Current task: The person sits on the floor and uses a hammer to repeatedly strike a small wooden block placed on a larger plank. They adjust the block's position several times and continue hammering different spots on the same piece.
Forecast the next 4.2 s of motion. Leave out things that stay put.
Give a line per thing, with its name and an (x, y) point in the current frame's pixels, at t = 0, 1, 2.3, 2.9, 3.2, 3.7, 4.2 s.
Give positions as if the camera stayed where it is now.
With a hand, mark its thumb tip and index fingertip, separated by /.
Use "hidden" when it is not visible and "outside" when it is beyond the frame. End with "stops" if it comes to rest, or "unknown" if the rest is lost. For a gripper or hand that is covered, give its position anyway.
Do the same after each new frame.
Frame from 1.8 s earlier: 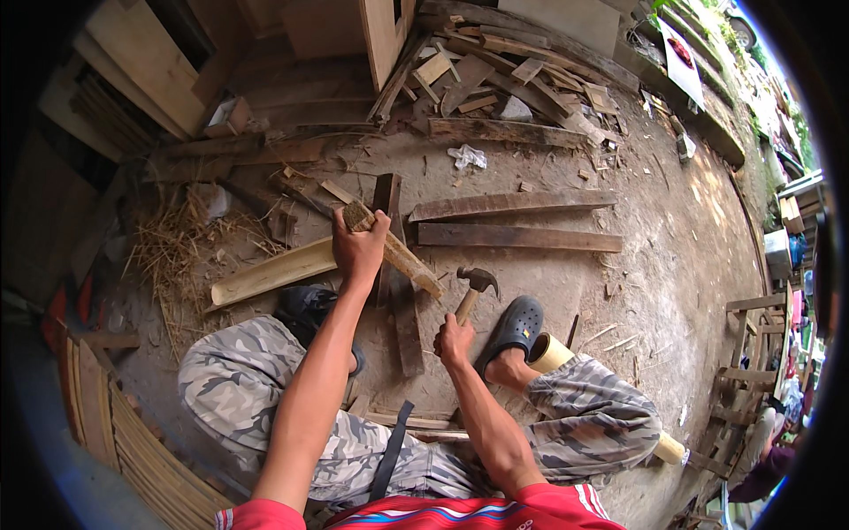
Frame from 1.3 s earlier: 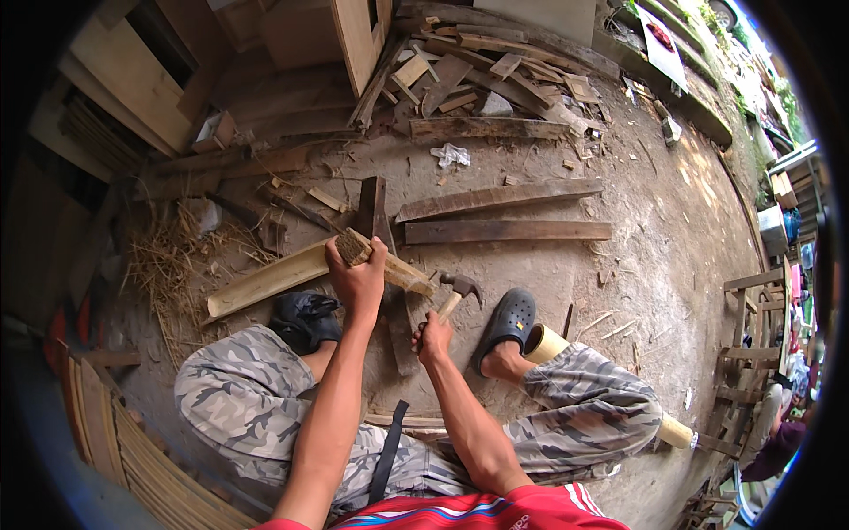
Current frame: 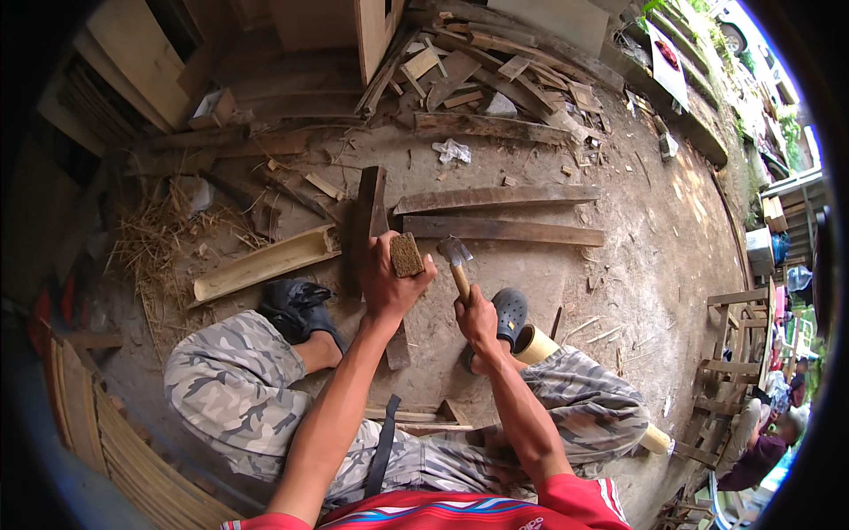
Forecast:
claw hammer with wooden handle: (460, 276) (462, 285) (467, 296) (449, 297) (468, 272) (454, 304) (443, 300)
light wooden block: (405, 260) (429, 309) (409, 260) (400, 238) (393, 241) (391, 248) (398, 267)
left hand: (429, 258)/(399, 237) (441, 318)/(426, 289) (415, 246)/(387, 228) (391, 185)/(366, 183) (383, 201)/(358, 195) (385, 212)/(362, 204) (405, 261)/(379, 240)
right hand: (460, 300)/(469, 297) (451, 310)/(463, 308) (453, 314)/(462, 313) (447, 322)/(456, 316) (458, 299)/(468, 295) (449, 330)/(458, 324) (444, 324)/(450, 317)

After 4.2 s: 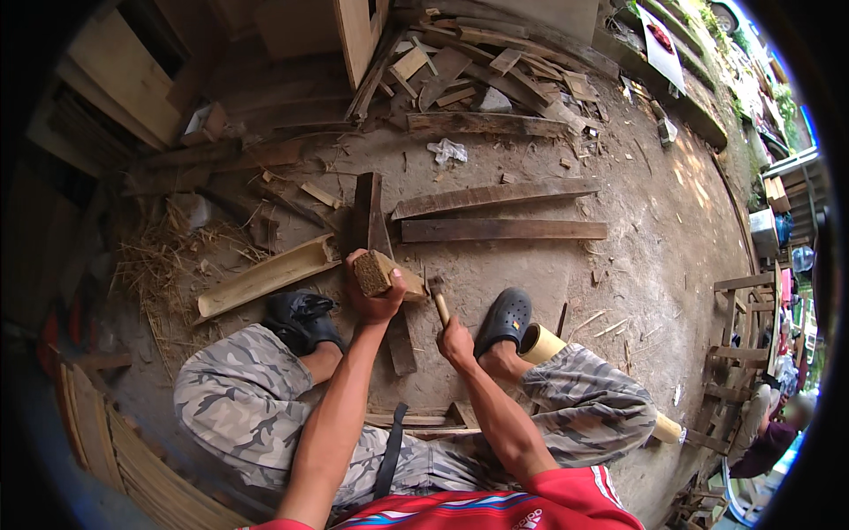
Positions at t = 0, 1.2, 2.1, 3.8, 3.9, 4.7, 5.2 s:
claw hammer with wooden handle: (442, 305) (439, 296) (460, 328) (458, 352) (458, 352) (460, 335) (458, 333)
light wooden block: (391, 278) (399, 299) (356, 286) (371, 321) (380, 331) (381, 326) (386, 331)
left hand: (398, 272)/(371, 253) (409, 305)/(384, 283) (330, 273)/(290, 282) (294, 316)/(322, 334) (344, 363)/(347, 362) (398, 389)/(368, 379) (406, 361)/(366, 344)
right hand: (445, 328)/(451, 320) (438, 317)/(445, 309) (449, 343)/(455, 346) (457, 281)/(448, 273) (454, 277)/(447, 269) (451, 336)/(464, 332) (450, 330)/(453, 332)

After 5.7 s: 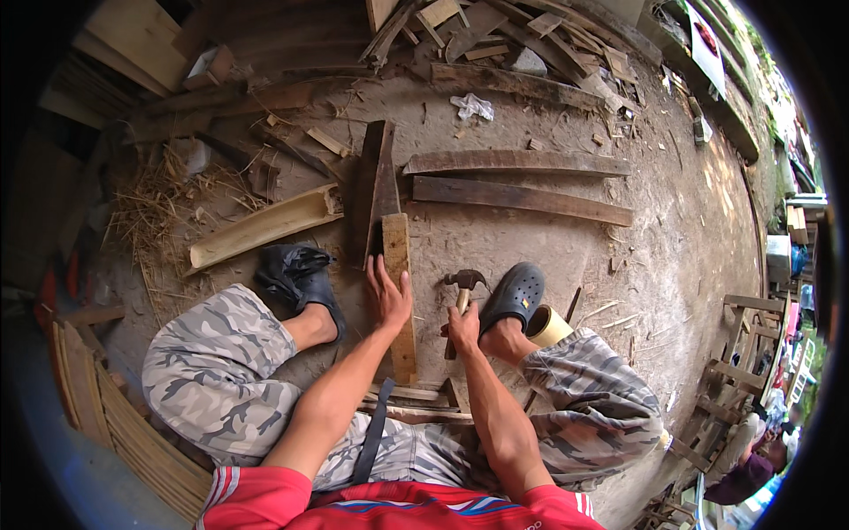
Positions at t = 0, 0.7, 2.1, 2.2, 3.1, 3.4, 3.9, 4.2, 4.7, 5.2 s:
claw hammer with wooden handle: (462, 302) (444, 263) (447, 297) (444, 298) (429, 280) (429, 287) (427, 285) (431, 277) (464, 274) (451, 299)
light wooden block: (399, 294) (402, 296) (383, 300) (382, 301) (388, 293) (387, 294) (388, 292) (381, 295) (379, 294) (360, 273)
left hand: (408, 276)/(378, 257) (407, 263)/(386, 243) (387, 273)/(367, 266) (390, 282)/(367, 274) (396, 309)/(371, 282) (397, 309)/(373, 282) (397, 306)/(373, 274) (393, 306)/(367, 273) (384, 295)/(375, 277) (343, 250)/(379, 258)
right hand: (452, 306)/(462, 304) (436, 278)/(450, 262) (442, 309)/(451, 300) (444, 308)/(453, 301) (444, 289)/(433, 281) (444, 296)/(442, 283) (440, 291)/(441, 279) (440, 286)/(437, 273) (459, 278)/(470, 280) (446, 310)/(459, 302)

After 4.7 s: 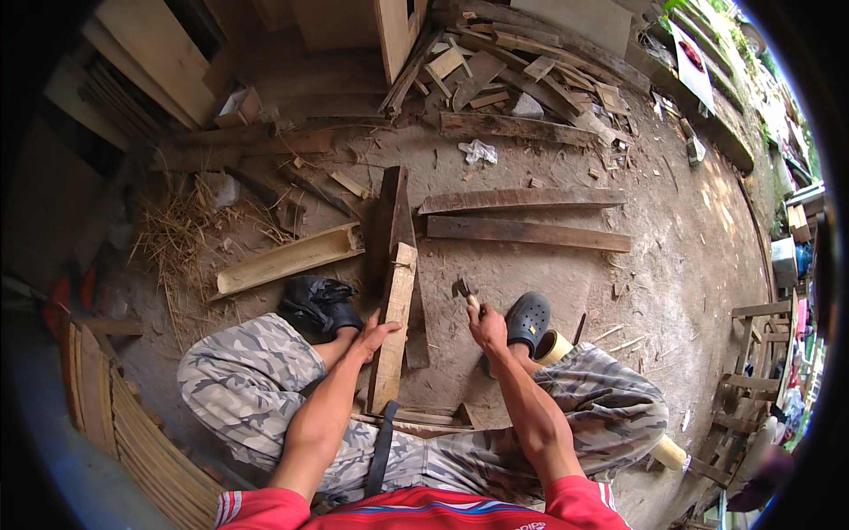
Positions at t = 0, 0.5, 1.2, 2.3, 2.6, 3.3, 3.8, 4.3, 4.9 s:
claw hammer with wooden handle: (472, 302) (461, 328) hidden (465, 354) stops
light wooden block: (394, 325) (377, 299) (430, 281) (446, 251) (450, 253) (450, 249) (460, 262) (457, 291) (447, 293)
dark reddish-brown wooden block: (387, 227) (387, 227) (389, 234) (414, 274) (423, 272) (422, 268) (425, 274) (380, 268) (401, 265)
left hand: (398, 324)/(389, 309) (362, 278)/(394, 287) (402, 252)/(398, 263) (410, 313)/(410, 305) (425, 314)/(419, 300) (427, 317)/(419, 299) (430, 332)/(410, 307) (397, 296)/(361, 286) (397, 288)/(419, 292)
right hand: (469, 307)/(479, 309) (457, 339)/(470, 333) (431, 312)/(435, 306) (441, 277)/(457, 271) (445, 283)/(457, 276) (441, 291)/(455, 278) (461, 286)/(465, 280) (466, 304)/(460, 302) (463, 299)/(436, 310)

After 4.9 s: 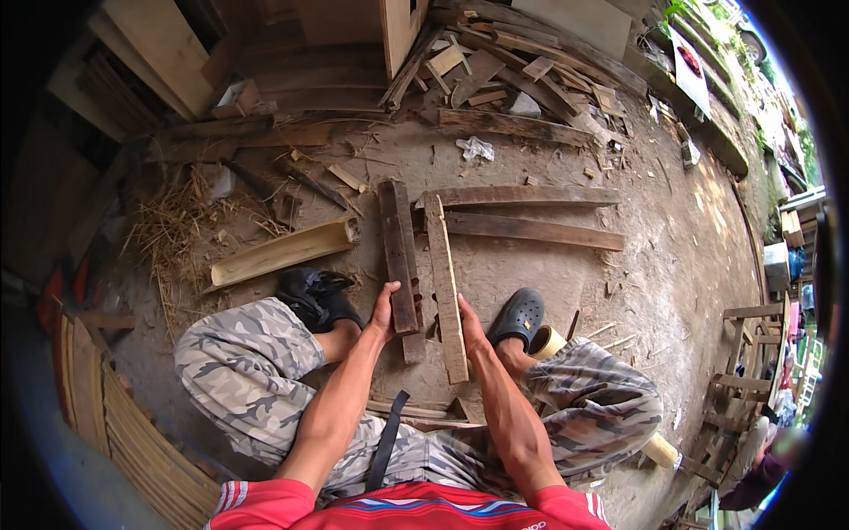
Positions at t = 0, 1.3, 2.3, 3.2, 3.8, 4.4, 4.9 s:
claw hammer with wooden handle: (461, 347) (461, 347) (455, 330) (470, 307) (467, 316) (482, 294) (469, 296)
light wooden block: (444, 288) (417, 286) (414, 323) (417, 324) (418, 323) (408, 291) (407, 238)
left hand: (396, 281)/(417, 285) (406, 283)/(403, 291) (426, 334)/(406, 319) (426, 341)/(404, 313) (428, 338)/(406, 315) (425, 271)/(421, 291) (387, 203)/(384, 200)
right hand: (460, 293)/(433, 303) (430, 298)/(428, 292) (453, 336)/(459, 336) (463, 305)/(470, 317) (460, 315)/(465, 324) (468, 298)/(478, 302) (457, 302)/(467, 304)

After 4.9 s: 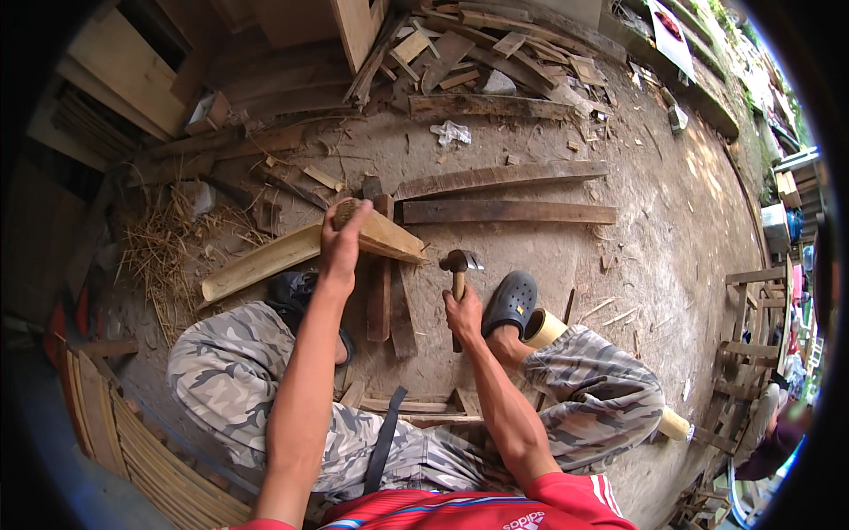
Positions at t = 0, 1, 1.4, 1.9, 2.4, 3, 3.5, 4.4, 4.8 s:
claw hammer with wooden handle: (458, 285) (444, 272) (445, 265) (442, 261) (454, 280) (442, 293) (428, 291) (448, 265) (447, 280)
light wooden block: (381, 235) (405, 241) (407, 243) (404, 274) (404, 262) (380, 232) (382, 242) (388, 234) (378, 233)
left hand: (354, 201)/(355, 198) (409, 238)/(408, 220) (412, 243)/(411, 223) (407, 280)/(407, 254) (399, 260)/(399, 238) (340, 192)/(348, 184) (345, 220)/(351, 208) (372, 207)/(373, 195) (356, 209)/(362, 196)
right hand: (447, 291)/(457, 293) (438, 289)/(449, 280) (437, 285)/(449, 274) (437, 280)/(445, 272) (445, 297)/(455, 289) (431, 292)/(432, 296) (416, 285)/(416, 288) (437, 285)/(446, 273) (444, 299)/(452, 289)

